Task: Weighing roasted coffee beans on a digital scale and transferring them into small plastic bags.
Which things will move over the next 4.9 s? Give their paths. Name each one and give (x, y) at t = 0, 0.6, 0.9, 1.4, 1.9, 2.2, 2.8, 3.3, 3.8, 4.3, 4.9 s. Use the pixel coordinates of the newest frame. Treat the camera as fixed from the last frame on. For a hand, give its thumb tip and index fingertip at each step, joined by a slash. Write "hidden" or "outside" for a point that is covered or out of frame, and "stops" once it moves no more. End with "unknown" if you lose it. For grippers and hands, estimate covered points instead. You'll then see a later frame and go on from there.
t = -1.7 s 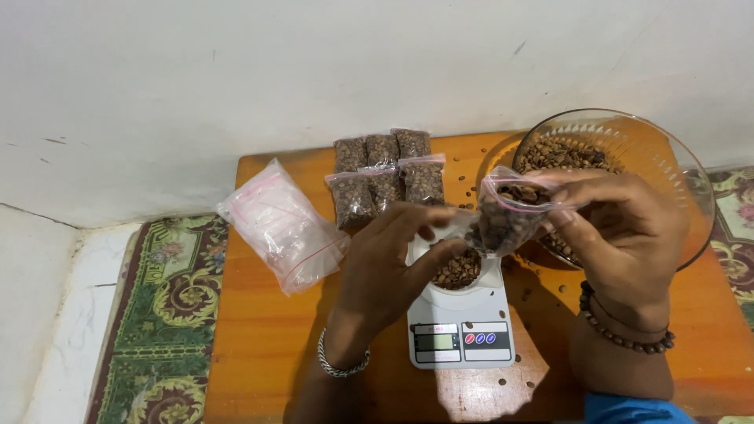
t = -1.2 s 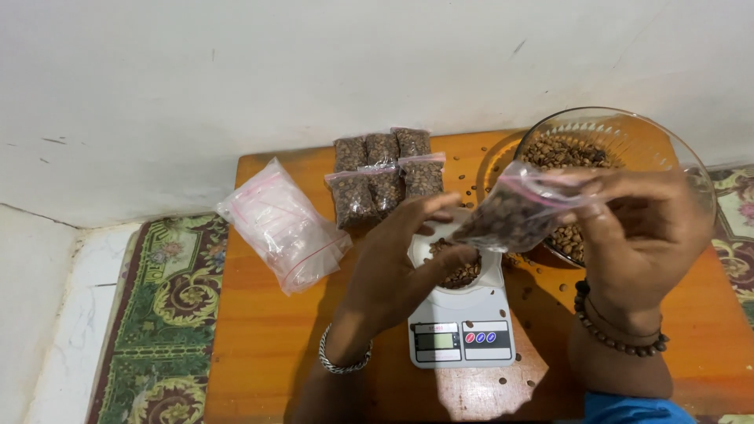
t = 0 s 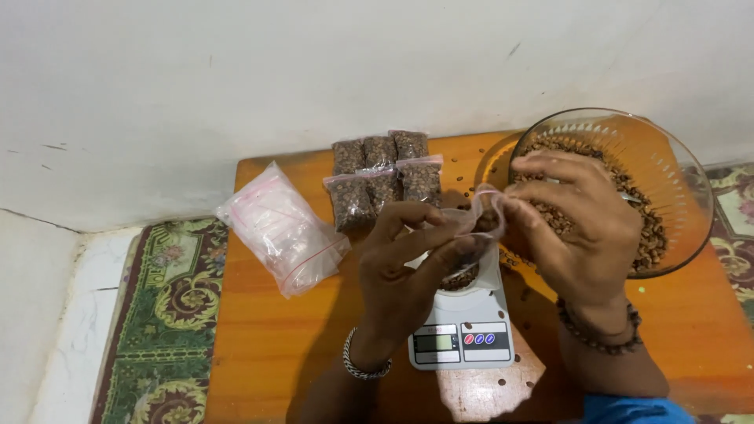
small clear zip bag of coffee beans: (481, 226) (478, 221) (467, 226) (439, 209) (464, 234) (506, 248) (502, 253) (505, 251) stops
translucent plastic measuring cup: (459, 274) (459, 274) (459, 274) (459, 274) (507, 168) (583, 157) (546, 169) (539, 167) (545, 163) (552, 164) (550, 168)
left hand: (469, 251)/(462, 229) (461, 244)/(446, 211) (466, 250)/(463, 240) (436, 226)/(436, 222) (463, 253)/(455, 251) (490, 266)/(492, 256) (493, 270)/(496, 262) (496, 276)/(502, 263) (497, 276)/(497, 270) stops
right hand: (505, 202)/(511, 194) (510, 211)/(520, 206) (496, 221)/(503, 212) (471, 229)/(481, 205) (561, 156)/(551, 116) (634, 160)/(652, 104) (582, 168)/(597, 122) (580, 176)/(593, 142) (594, 180)/(602, 152) (594, 189)/(614, 159) (601, 191)/(614, 180)

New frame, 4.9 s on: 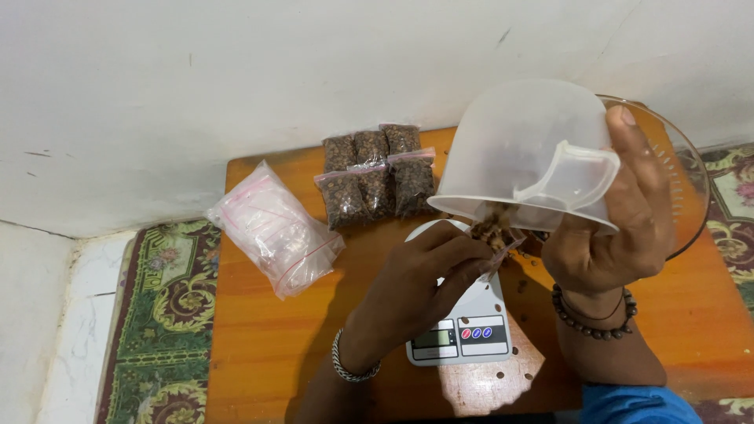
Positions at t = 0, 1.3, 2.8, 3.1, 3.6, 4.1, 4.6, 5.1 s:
small clear zip bag of coffee beans: (497, 245) (446, 213) (473, 235) (472, 238) (476, 230) (473, 235) (508, 225) (507, 234)
translucent plastic measuring cup: (527, 155) (458, 250) (441, 241) stops
left hand: (489, 267)/(489, 261) (440, 250)/(439, 242) (470, 259)/(468, 252) (464, 248)/(463, 244) (463, 256)/(463, 248) (474, 271)/(465, 261) (439, 265)/(419, 248) (440, 260)/(425, 245)
right hand: (586, 178)/(597, 167) (481, 217)/(471, 211) (508, 246)/(509, 250) (505, 262)/(508, 263) (503, 239)/(505, 229) (466, 287)/(431, 227) (503, 264)/(481, 227) (503, 261)/(509, 247)

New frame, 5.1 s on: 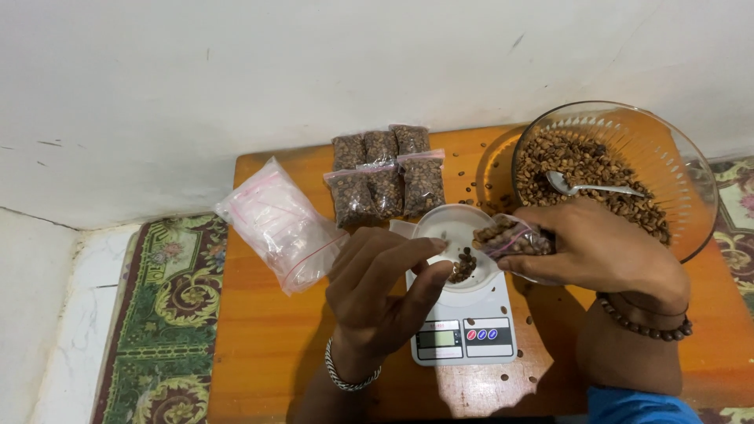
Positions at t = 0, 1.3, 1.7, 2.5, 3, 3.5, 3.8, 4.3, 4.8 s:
small clear zip bag of coffee beans: (515, 238) (530, 250) (542, 259) (487, 265) (493, 262) (497, 259) (490, 259) (487, 261) (487, 277)
left hand: (451, 263)/(436, 247) (447, 258)/(436, 254) (470, 271)/(459, 258) (468, 274)/(454, 269) (469, 265)/(460, 257) (464, 258)/(453, 250) (481, 273)/(485, 221) (465, 252)/(475, 237) (477, 250)/(482, 243)
right hand: (511, 265)/(517, 251) (525, 279)/(520, 264) (536, 309)/(508, 250) (519, 249)/(522, 238) (534, 249)/(528, 255) (545, 235)/(546, 237) (539, 242)/(538, 245) (502, 280)/(503, 231) (503, 257)/(511, 253)

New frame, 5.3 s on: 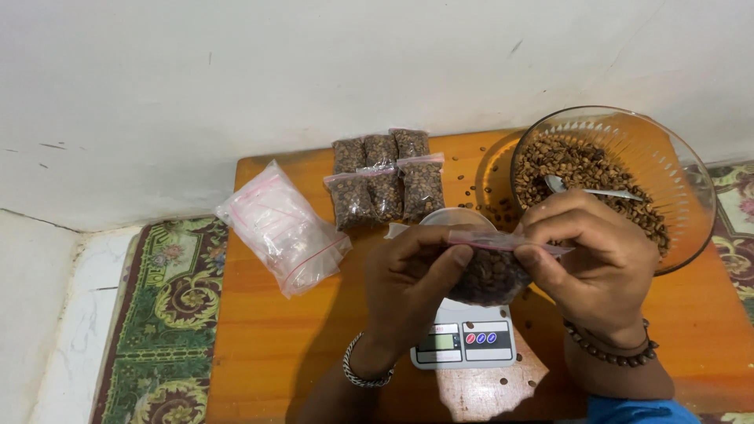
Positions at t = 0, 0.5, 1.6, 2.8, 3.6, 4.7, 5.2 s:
small clear zip bag of coffee beans: (490, 269) (486, 268) (482, 258) (482, 258) (482, 259) (474, 267) (476, 270)
left hand: (464, 258)/(467, 241) (460, 263)/(460, 246) (456, 257)/(453, 243) (468, 257)/(462, 248) (477, 261)/(468, 250) (489, 274)/(483, 256) (494, 272)/(488, 259)
right hand: (520, 251)/(528, 245) (515, 257)/(527, 247) (526, 258)/(535, 246) (522, 258)/(528, 239) (517, 256)/(527, 242) (499, 264)/(514, 258) (492, 265)/(510, 261)

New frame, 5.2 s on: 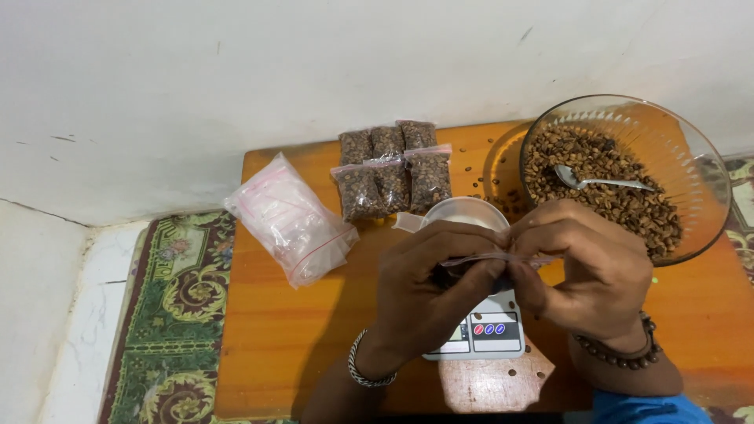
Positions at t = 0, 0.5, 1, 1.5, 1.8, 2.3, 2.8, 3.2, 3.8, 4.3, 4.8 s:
left hand: (502, 270)/(496, 257) (474, 261)/(469, 249) (482, 276)/(481, 250) (480, 265)/(477, 255) (485, 276)/(484, 255) (481, 275)/(483, 257) (477, 274)/(479, 255) (484, 280)/(483, 255) (485, 268)/(483, 252) (479, 273)/(479, 256) (472, 267)/(471, 255)
right hand: (499, 263)/(518, 259) (512, 260)/(525, 251) (493, 271)/(510, 264) (486, 275)/(499, 257) (492, 270)/(507, 262) (494, 274)/(504, 267) (490, 281)/(504, 265) (490, 275)/(508, 267) (489, 272)/(501, 257) (483, 273)/(499, 264) (480, 278)/(493, 260)

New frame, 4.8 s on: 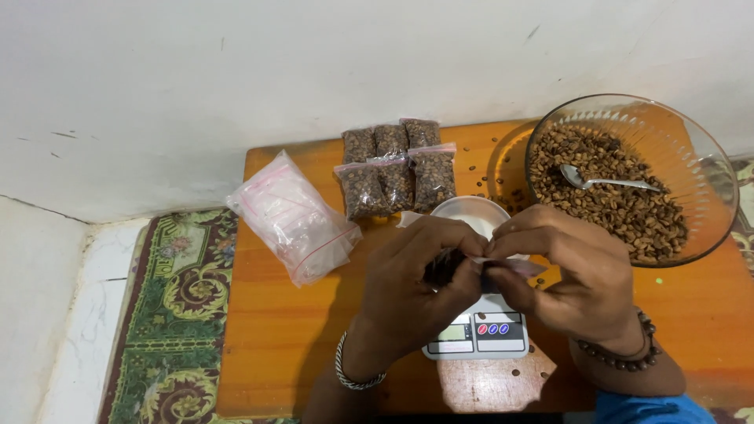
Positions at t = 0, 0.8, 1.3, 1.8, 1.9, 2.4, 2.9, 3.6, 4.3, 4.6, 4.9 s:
small clear zip bag of coffee beans: (484, 273) (478, 271) (469, 275) (462, 273) (460, 273) (430, 260) (462, 255) (468, 248) (466, 247) (465, 254) (483, 259)
left hand: (475, 266)/(475, 254) (481, 271)/(477, 254) (465, 272)/(462, 256) (453, 268)/(444, 253) (448, 266)/(443, 250) (384, 236)/(377, 228) (424, 249)/(408, 233) (434, 268)/(420, 245) (438, 271)/(423, 238) (441, 267)/(429, 254) (469, 272)/(460, 263)
right hand: (484, 278)/(497, 260) (485, 270)/(492, 255) (497, 277)/(498, 267) (501, 285)/(514, 274) (504, 289)/(515, 275) (486, 324)/(504, 270) (458, 291)/(506, 221) (473, 278)/(524, 195) (473, 276)/(523, 201) (468, 300)/(515, 192) (480, 284)/(491, 249)

